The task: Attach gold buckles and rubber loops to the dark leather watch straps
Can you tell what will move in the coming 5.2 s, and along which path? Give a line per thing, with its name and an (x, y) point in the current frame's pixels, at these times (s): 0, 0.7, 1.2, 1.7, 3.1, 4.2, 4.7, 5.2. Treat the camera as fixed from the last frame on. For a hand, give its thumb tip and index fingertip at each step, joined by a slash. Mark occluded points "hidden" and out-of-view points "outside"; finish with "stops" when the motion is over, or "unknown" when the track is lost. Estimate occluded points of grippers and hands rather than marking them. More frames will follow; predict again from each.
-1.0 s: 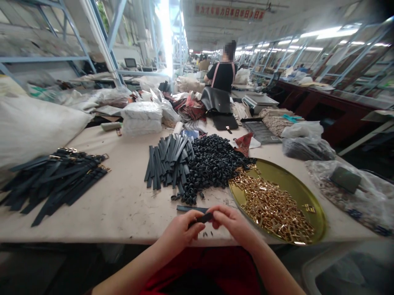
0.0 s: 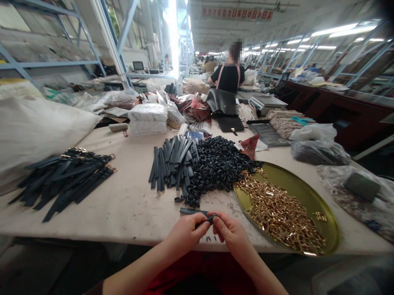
dark leather strap with gold buckle: (206, 222) (209, 224) (206, 235) (202, 239) (210, 254) (218, 220) (158, 190) (104, 188)
dark leather strap with gold buckle: (198, 212) (198, 212) (198, 212) (198, 212) (198, 212) (205, 216) (157, 192) hidden
small black rubber loop: (211, 220) (220, 222) (214, 241) (209, 240) (217, 255) (223, 220) (162, 188) hidden
left hand: (209, 222)/(209, 232) (207, 226)/(209, 220) (213, 240)/(207, 234) (206, 246)/(209, 241) (212, 255)/(215, 247) (219, 229)/(218, 222) (148, 195)/(153, 191) (154, 168)/(150, 167)
right hand: (213, 217)/(207, 217) (227, 223)/(217, 233) (216, 239)/(216, 245) (214, 234)/(219, 234) (222, 255)/(216, 251) (226, 221)/(222, 220) (232, 216)/(230, 212) (225, 215)/(225, 212)

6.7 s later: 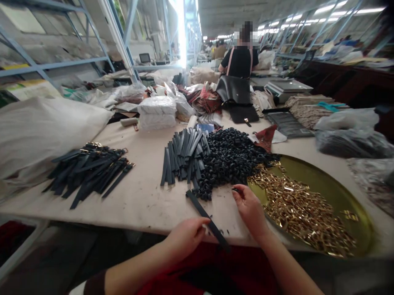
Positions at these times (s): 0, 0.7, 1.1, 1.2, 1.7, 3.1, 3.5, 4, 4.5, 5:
dark leather strap: (208, 220) (217, 226) (218, 232) (216, 229) (222, 233) (217, 234) (222, 214) (218, 219) (226, 226) (224, 233)
small black rubber loop: (235, 189) (247, 219) (245, 221) (241, 224) (236, 234) hidden hidden hidden hidden hidden
gold buckle: hidden hidden hidden hidden hidden (272, 185) (234, 216) (229, 223) (235, 221) (222, 229)
left hand: (204, 227)/(211, 221) (214, 227)/(216, 228) (223, 236)/(223, 229) (224, 234)/(227, 231) (220, 236)/(217, 246) (225, 223)/(230, 226) (232, 219)/(227, 221) (227, 226)/(226, 228) (225, 229)/(223, 240) (229, 234)/(225, 243)
right hand: (234, 192)/(234, 188) (249, 219)/(242, 212) (246, 224)/(240, 218) (243, 225)/(237, 219) (237, 236)/(233, 229) (277, 190)/(273, 187) (233, 217)/(230, 212) (232, 228)/(229, 214) (239, 221)/(236, 216) (234, 229)/(230, 234)

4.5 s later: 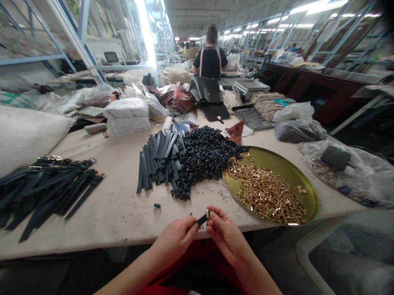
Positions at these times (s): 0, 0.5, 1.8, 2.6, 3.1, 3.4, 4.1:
dark leather strap: (199, 222) (198, 229) (199, 231) (169, 218) (187, 213) (191, 217) (194, 222)
gold buckle: (208, 215) (197, 226) (195, 225) hidden hidden hidden (192, 220)
small black rubber loop: hidden hidden hidden (187, 195) (196, 207) (201, 209) (201, 219)
left hand: (199, 225)/(198, 236) (202, 229)/(200, 238) (198, 232)/(194, 241) (170, 218)/(169, 225) (190, 214)/(189, 221) (195, 218)/(196, 222) (194, 227)/(198, 215)
right hand: (211, 214)/(209, 210) (206, 223)/(204, 228) (201, 235)/(200, 234) (187, 195)/(185, 194) (198, 204)/(194, 199) (200, 211)/(196, 203) (202, 218)/(201, 224)

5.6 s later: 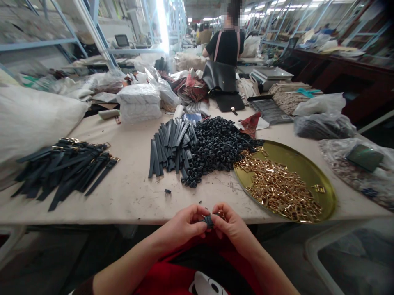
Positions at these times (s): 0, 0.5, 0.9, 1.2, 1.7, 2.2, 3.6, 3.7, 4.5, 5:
dark leather strap: (206, 220) (214, 225) (214, 226) (212, 229) (211, 231) (209, 235) (201, 198) stops
gold buckle: (218, 215) (210, 217) (212, 220) (214, 223) (217, 227) hidden (229, 200) stops
small black rubber loop: (209, 221) (211, 225) (209, 227) (209, 230) (212, 231) (212, 232) (222, 199) stops
small black rubber loop: (167, 192) (167, 192) (167, 192) (167, 192) (167, 192) (167, 192) (166, 192) (165, 190) (200, 194) (216, 198)
dark leather strap: hidden hidden hidden hidden hidden hidden (148, 166) (148, 166) (148, 163) (157, 170)
left hand: (212, 225)/(211, 219) (214, 224)/(212, 217) (213, 224)/(212, 224) (208, 234)/(204, 245) (205, 234)/(203, 243) (209, 238)/(209, 246) (149, 170)/(150, 171) (149, 170)/(151, 169) (149, 164)/(152, 164) (157, 169)/(159, 171)
right hand: (212, 215)/(215, 216) (215, 220)/(216, 223) (215, 226)/(215, 227) (214, 229)/(215, 230) (219, 231)/(213, 227) (217, 232)/(210, 229) (168, 192)/(165, 192) (168, 191)/(165, 193) (196, 196)/(199, 197) (211, 201)/(216, 206)

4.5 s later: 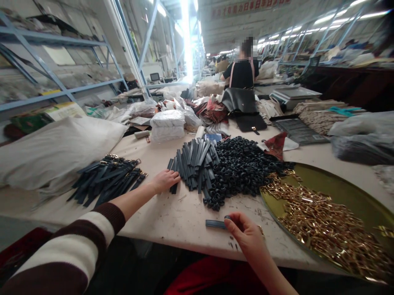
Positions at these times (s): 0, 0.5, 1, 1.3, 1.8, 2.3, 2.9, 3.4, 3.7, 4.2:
small black rubber loop: (227, 218) (248, 227) (245, 227) (248, 228) (246, 238) (245, 234) (239, 248) hidden hidden hidden
dark leather strap: (174, 179) (183, 187) (186, 208) (189, 232) (211, 257) (215, 254) (222, 263) (213, 238) (215, 242) (222, 250)
small black rubber loop: hidden hidden hidden hidden hidden hidden hidden hidden (248, 190) (248, 219)
left hand: (176, 181)/(178, 181) (184, 187)/(184, 188) (193, 209)/(191, 205) (203, 221)/(209, 217) (227, 240)/(238, 234) (234, 238)/(234, 243) (236, 256)/(238, 268) (227, 229)/(229, 230) (228, 224)/(229, 229) (236, 230)/(238, 235)
right hand: (225, 220)/(227, 222) (242, 229)/(247, 236) (247, 229)/(246, 224) (251, 224)/(249, 225) (249, 231)/(249, 241) (249, 234)/(247, 231) (241, 249)/(241, 248) (251, 207)/(250, 207) (248, 190)/(248, 190) (248, 218)/(246, 220)

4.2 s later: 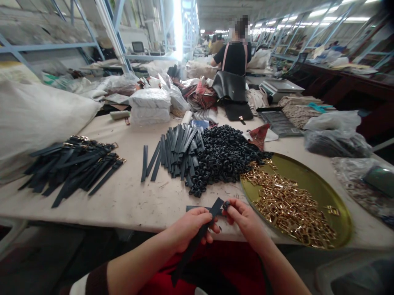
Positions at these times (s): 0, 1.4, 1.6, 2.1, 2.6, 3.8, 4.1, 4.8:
dark leather strap: (198, 236) (203, 234) (205, 234) (208, 224) (207, 219) (214, 228) (209, 230) (209, 236)
gold buckle: hidden (252, 187) (255, 187) (227, 209) (222, 221) (219, 223) (215, 228) (215, 233)
left hand: (214, 217)/(215, 220) (215, 219)/(213, 231) (217, 220)/(215, 231) (229, 213)/(224, 216) (223, 221)/(217, 225) (220, 231)/(219, 240) (219, 235)/(217, 235) (219, 237)/(214, 240)
right hand: (227, 204)/(225, 206) (255, 190)/(254, 193) (259, 190)/(256, 192) (230, 214)/(230, 218) (224, 224)/(222, 232) (224, 225)/(224, 225) (222, 229)/(221, 233) (223, 231)/(223, 233)

